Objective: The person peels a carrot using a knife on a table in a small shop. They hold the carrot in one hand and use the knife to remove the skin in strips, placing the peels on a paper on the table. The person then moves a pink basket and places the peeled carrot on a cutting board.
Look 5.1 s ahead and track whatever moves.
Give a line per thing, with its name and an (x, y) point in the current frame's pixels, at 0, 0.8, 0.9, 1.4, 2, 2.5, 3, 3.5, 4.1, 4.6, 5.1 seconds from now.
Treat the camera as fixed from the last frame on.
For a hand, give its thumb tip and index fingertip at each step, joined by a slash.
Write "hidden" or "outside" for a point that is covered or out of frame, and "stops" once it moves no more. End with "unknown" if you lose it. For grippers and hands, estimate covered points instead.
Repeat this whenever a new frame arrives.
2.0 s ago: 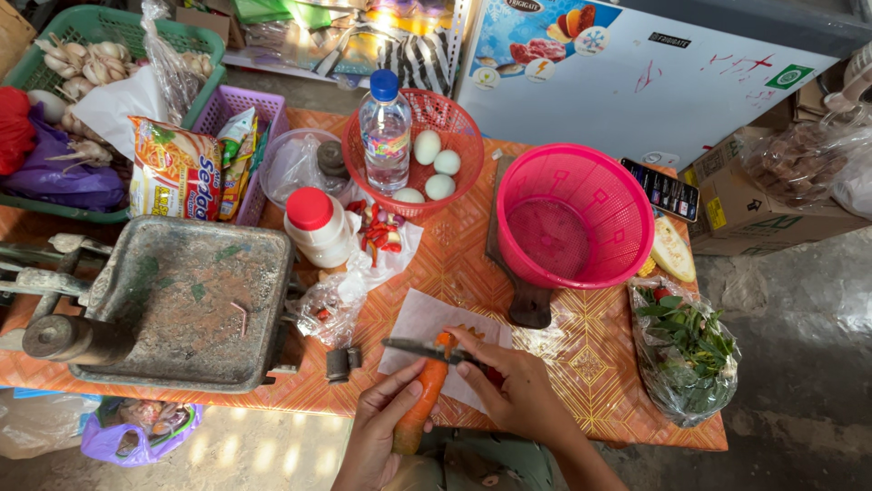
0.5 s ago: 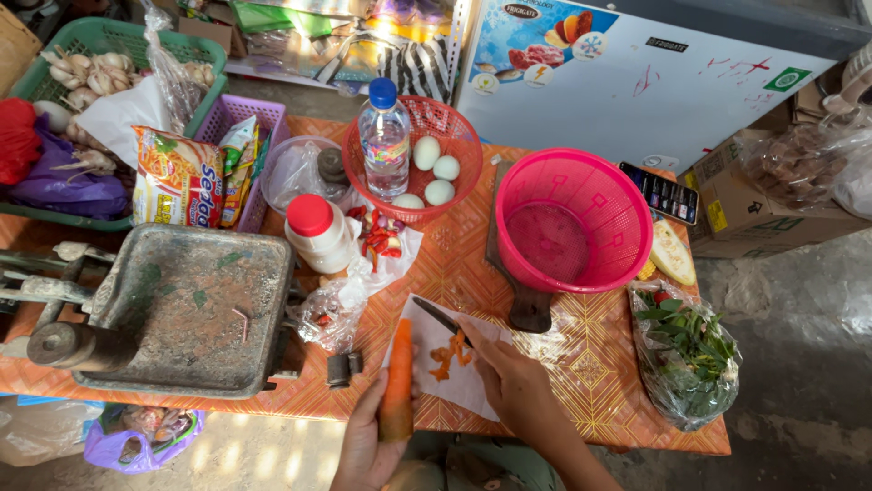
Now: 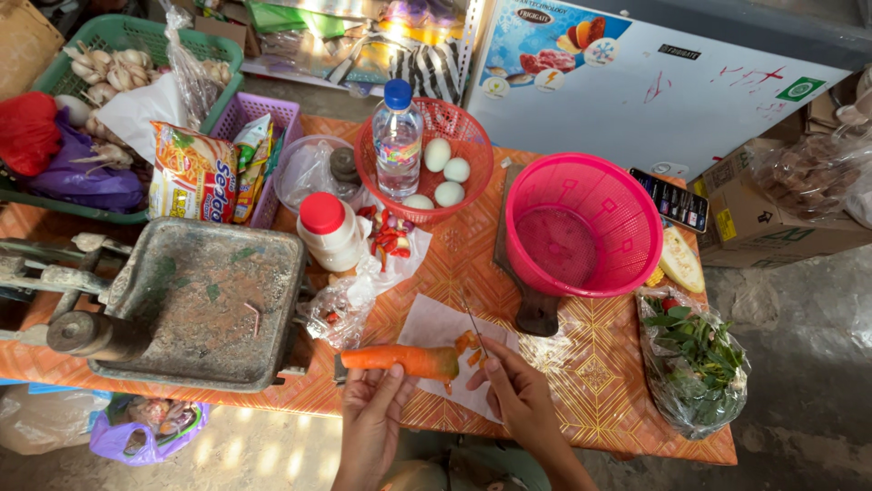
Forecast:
orange carrot: (401, 361) (422, 337) (424, 335) (428, 335) (431, 338) (435, 341) (442, 350) (437, 348) (434, 348) (436, 352) (440, 361)
small knife with red handle: (478, 337) (451, 394) (449, 399) (446, 398) (448, 396) (447, 402) (455, 378) (445, 382) (450, 371) (452, 360) (461, 351)
left hand: (393, 369)/(387, 346) (398, 330)/(417, 323) (400, 328)/(418, 322) (406, 329)/(426, 311) (406, 329)/(429, 320) (412, 332)/(430, 321) (415, 337)/(439, 329) (413, 336)/(435, 328) (411, 340)/(427, 332) (418, 342)/(433, 329) (426, 350)/(439, 336)
right hand: (492, 363)/(480, 340) (471, 410)/(463, 379) (469, 415)/(463, 383) (466, 411)/(461, 383) (470, 411)/(463, 384) (474, 418)/(465, 388) (478, 393)/(469, 366) (469, 395)/(460, 366) (471, 391)/(462, 363) (471, 375)/(464, 350) (477, 365)/(471, 339)

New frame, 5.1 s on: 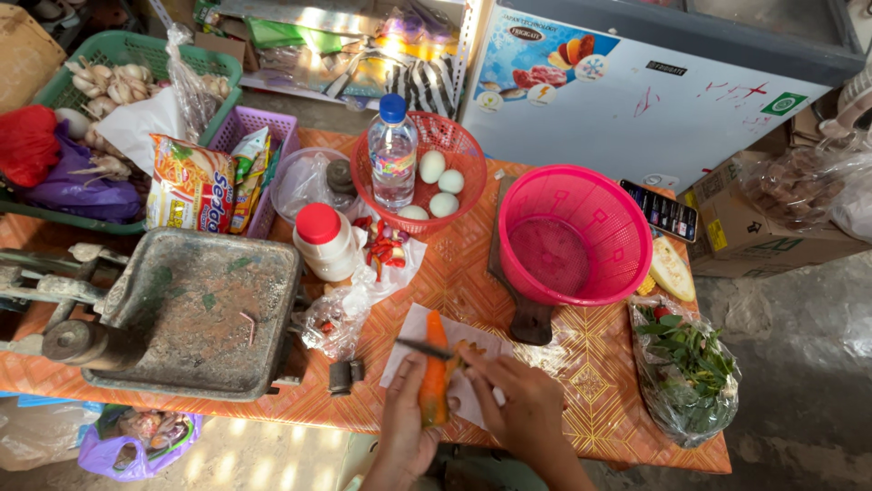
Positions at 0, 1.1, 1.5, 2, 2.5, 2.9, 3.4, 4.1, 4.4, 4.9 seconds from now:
orange carrot: (435, 370) (428, 389) (426, 389) (430, 394) (415, 380) (426, 390) (425, 390) (419, 382) (429, 388) (401, 352)
small knife with red handle: (455, 359) (447, 371) (446, 378) (447, 369) (437, 390) (446, 365) (450, 357) (435, 359) (452, 340) (459, 344)
left hand: (421, 359)/(434, 345) (414, 378)/(427, 363) (412, 379)/(426, 364) (414, 382)/(426, 368) (394, 374)/(413, 359) (407, 376)/(428, 368) (407, 378)/(428, 369) (398, 373)/(420, 364) (409, 375)/(429, 369) (431, 372)/(407, 336)
right hand: (472, 373)/(465, 348) (465, 387)/(457, 363) (464, 394)/(456, 369) (464, 385)/(457, 361) (455, 404)/(448, 378) (462, 379)/(457, 355) (466, 372)/(460, 349) (448, 372)/(445, 353) (460, 355)/(457, 332) (479, 384)/(464, 344)

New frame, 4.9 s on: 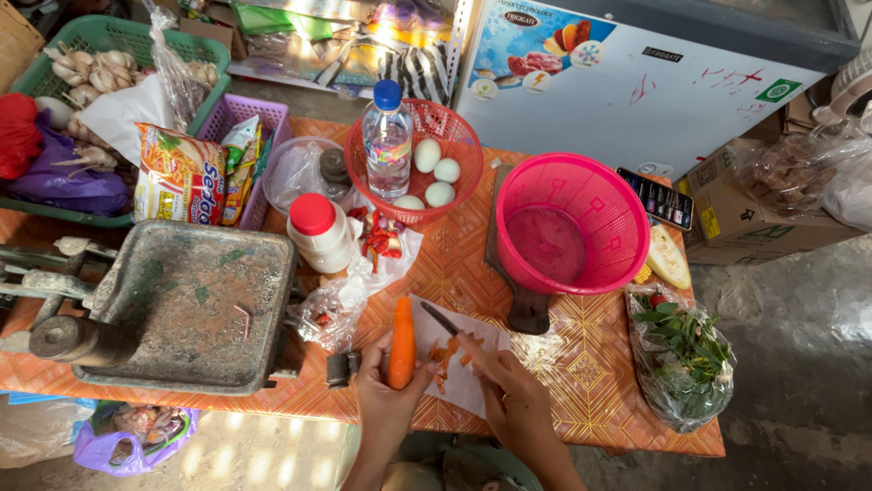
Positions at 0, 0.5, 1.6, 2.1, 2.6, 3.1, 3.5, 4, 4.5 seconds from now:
orange carrot: (402, 345) (418, 352) (415, 353) (421, 362) (430, 368) (433, 370) (429, 367) (415, 359) (426, 367)
small knife with red handle: (461, 337) (443, 346) (439, 379) (445, 366) (443, 336) (447, 332) (446, 350) (441, 378) (443, 351)
left hand: (432, 364)/(407, 329) (443, 368)/(423, 329) (391, 348)/(418, 350) (401, 354)/(425, 355) (409, 361)/(435, 358) (412, 362)/(438, 363) (407, 360)/(434, 355) (393, 354)/(417, 348) (407, 358)/(431, 356)
right hand: (480, 376)/(465, 336) (463, 361)/(451, 332) (464, 399)/(446, 361) (463, 385)/(451, 353) (464, 362)/(451, 328) (467, 354)/(457, 325) (463, 369)/(453, 340) (464, 398)/(445, 364) (460, 371)/(450, 339)

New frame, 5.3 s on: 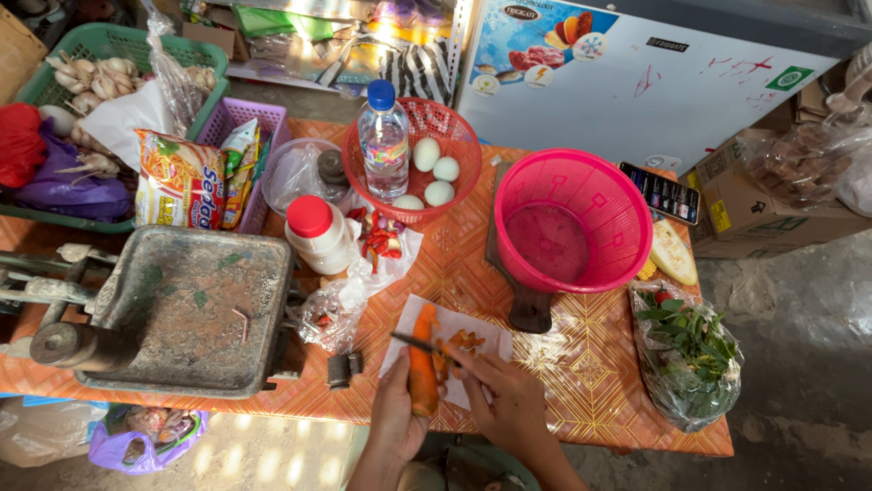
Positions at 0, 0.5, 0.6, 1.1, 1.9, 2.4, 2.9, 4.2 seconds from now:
orange carrot: (422, 361) (421, 360) (429, 364) (413, 348) (433, 367) (401, 339) (424, 344) (429, 355)
small knife with red handle: (446, 355) (441, 365) (444, 350) (442, 376) (442, 330) (466, 329) (456, 334) (453, 331)
left hand: (401, 354)/(426, 351) (402, 350)/(423, 347) (410, 354)/(431, 350) (390, 342)/(413, 335) (412, 356)/(436, 349) (409, 343)/(403, 320) (408, 344)/(421, 316) (409, 352)/(428, 327)
right hand: (464, 373)/(451, 343) (463, 385)/(444, 353) (462, 367)/(447, 337) (469, 396)/(447, 365) (462, 349)/(449, 318) (487, 366)/(463, 329) (431, 360)/(437, 340) (467, 349)/(461, 320)

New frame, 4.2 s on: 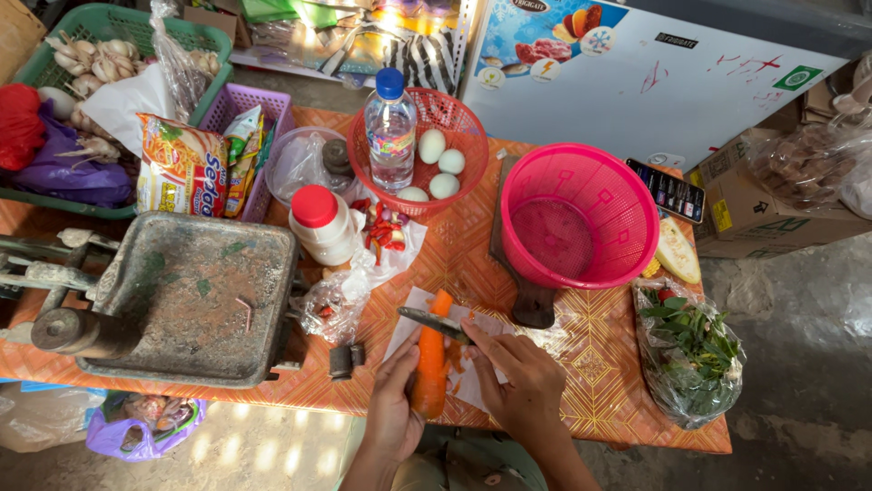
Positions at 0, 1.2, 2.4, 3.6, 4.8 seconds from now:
orange carrot: (432, 355) (410, 345) (424, 358) (421, 368) (413, 363)
small knife with red handle: (458, 331) (483, 332) (454, 363) (461, 324) (459, 321)
left hand: (412, 351)/(431, 326) (399, 344)/(407, 319) (420, 377)/(411, 356) (425, 384)/(410, 362) (415, 383)/(402, 363)
right hand: (472, 350)/(467, 320) (460, 360)/(473, 344) (459, 374)/(480, 315) (469, 348)/(471, 310) (467, 343)/(469, 308)

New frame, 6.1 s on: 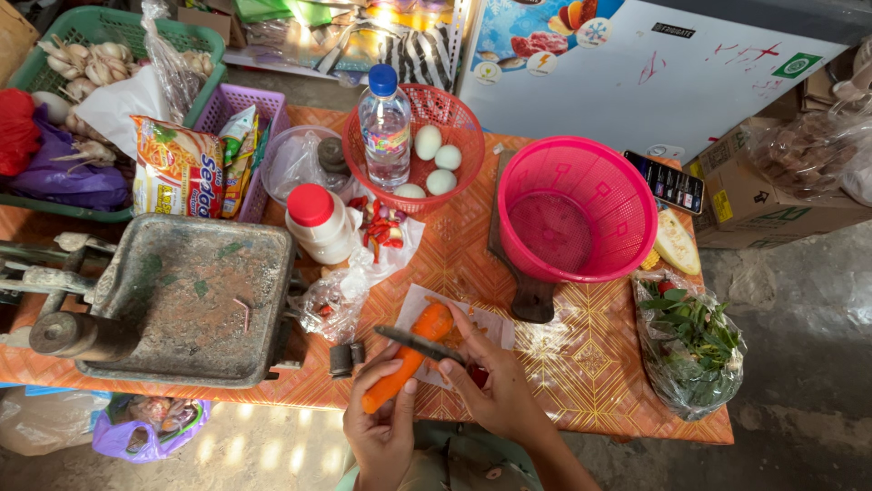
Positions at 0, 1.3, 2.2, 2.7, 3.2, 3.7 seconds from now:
orange carrot: (407, 357) (399, 354) (372, 346) (405, 357) stops
small knife with red handle: (440, 355) (445, 333) (450, 326) (440, 345) (452, 326) (456, 323)
left hand: (410, 384)/(397, 362) (396, 379)/(382, 359) (372, 372)/(353, 357) (407, 385)/(392, 369) (406, 388)/(395, 376) (404, 384)/(388, 371)
right hand: (443, 366)/(454, 303) (450, 351)/(448, 309) (464, 357)/(449, 320) (445, 360)/(454, 302) (454, 344)/(450, 306) (459, 342)/(457, 304)

